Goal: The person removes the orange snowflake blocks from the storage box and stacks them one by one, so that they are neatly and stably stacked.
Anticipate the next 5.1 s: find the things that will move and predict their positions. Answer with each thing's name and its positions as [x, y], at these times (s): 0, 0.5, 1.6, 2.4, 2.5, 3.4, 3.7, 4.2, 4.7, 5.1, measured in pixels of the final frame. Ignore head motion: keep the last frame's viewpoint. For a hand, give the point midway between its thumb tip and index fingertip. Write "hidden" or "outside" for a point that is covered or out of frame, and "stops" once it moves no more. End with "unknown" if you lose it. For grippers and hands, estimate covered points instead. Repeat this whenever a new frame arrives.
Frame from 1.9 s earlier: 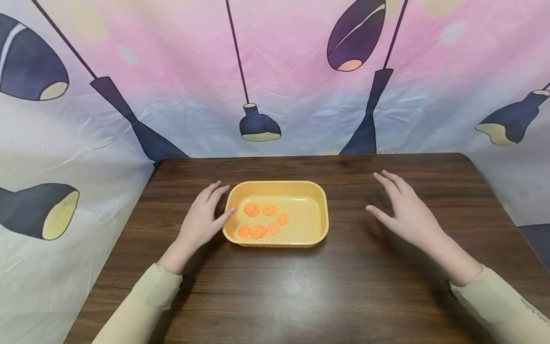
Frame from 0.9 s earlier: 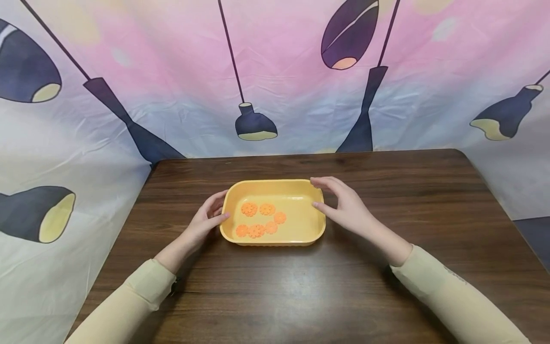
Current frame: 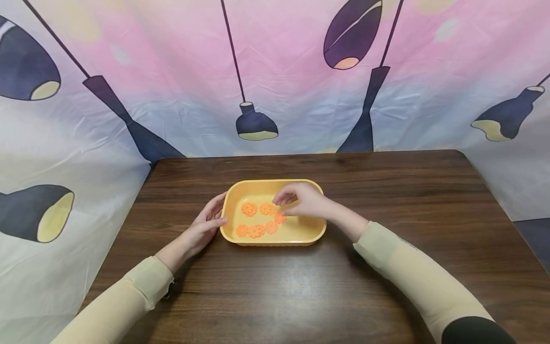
orange snowflake block: [279, 218] [279, 218] [279, 217] [287, 204] [291, 202] [339, 198] [345, 207] [348, 212] stops
right hand: [271, 209] [269, 216] [271, 217] [278, 198] [283, 197] [334, 193] [340, 202] [341, 208] stops

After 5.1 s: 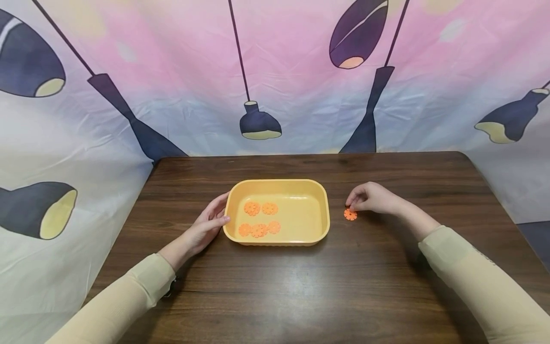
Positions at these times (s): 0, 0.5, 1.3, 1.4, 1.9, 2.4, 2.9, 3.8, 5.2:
orange snowflake block: [274, 227] [274, 227] [274, 227] [274, 227] [274, 227] [274, 227] [274, 227] [278, 222] [338, 201]
right hand: [342, 208] [328, 195] [282, 206] [277, 208] [264, 219] [265, 223] [265, 227] [271, 218] [333, 196]

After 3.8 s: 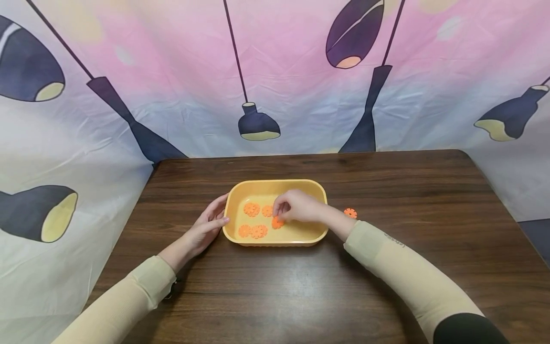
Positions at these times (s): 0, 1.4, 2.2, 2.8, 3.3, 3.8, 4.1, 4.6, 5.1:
orange snowflake block: [278, 223] [337, 201] [349, 212] stops
right hand: [270, 219] [332, 196] [345, 208] [344, 209] [343, 208] [336, 200] [322, 194] [296, 196] [272, 206]

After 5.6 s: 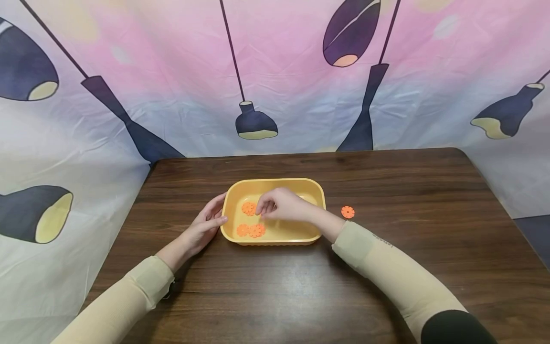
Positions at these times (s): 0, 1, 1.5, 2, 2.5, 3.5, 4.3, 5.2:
orange snowflake block: [257, 230] [255, 231] [255, 232] [257, 231] [262, 230] [298, 196] [343, 195] [347, 209]
right hand: [253, 217] [247, 230] [247, 231] [250, 231] [256, 225] [292, 191] [340, 189] [342, 206]

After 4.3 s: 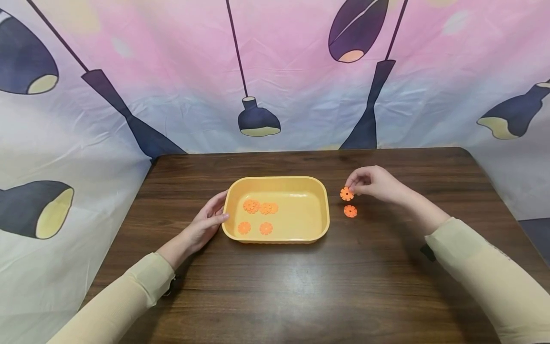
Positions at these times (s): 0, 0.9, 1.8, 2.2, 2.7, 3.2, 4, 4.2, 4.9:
orange snowflake block: [346, 194] [349, 209] stops
right hand: [343, 189] [345, 205] [345, 206] [346, 203] [327, 192] [294, 192] [262, 217] [260, 223] [258, 227]

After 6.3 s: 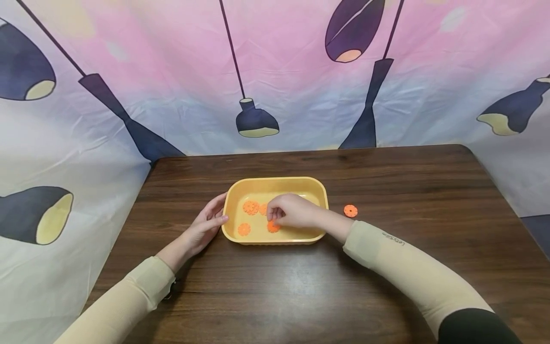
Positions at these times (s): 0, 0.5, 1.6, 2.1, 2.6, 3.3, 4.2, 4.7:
orange snowflake block: [273, 226] [290, 212] [344, 199] [350, 207] stops
right hand: [265, 222] [283, 208] [341, 193] [347, 201] [347, 204] [345, 205] [337, 195] [312, 188]

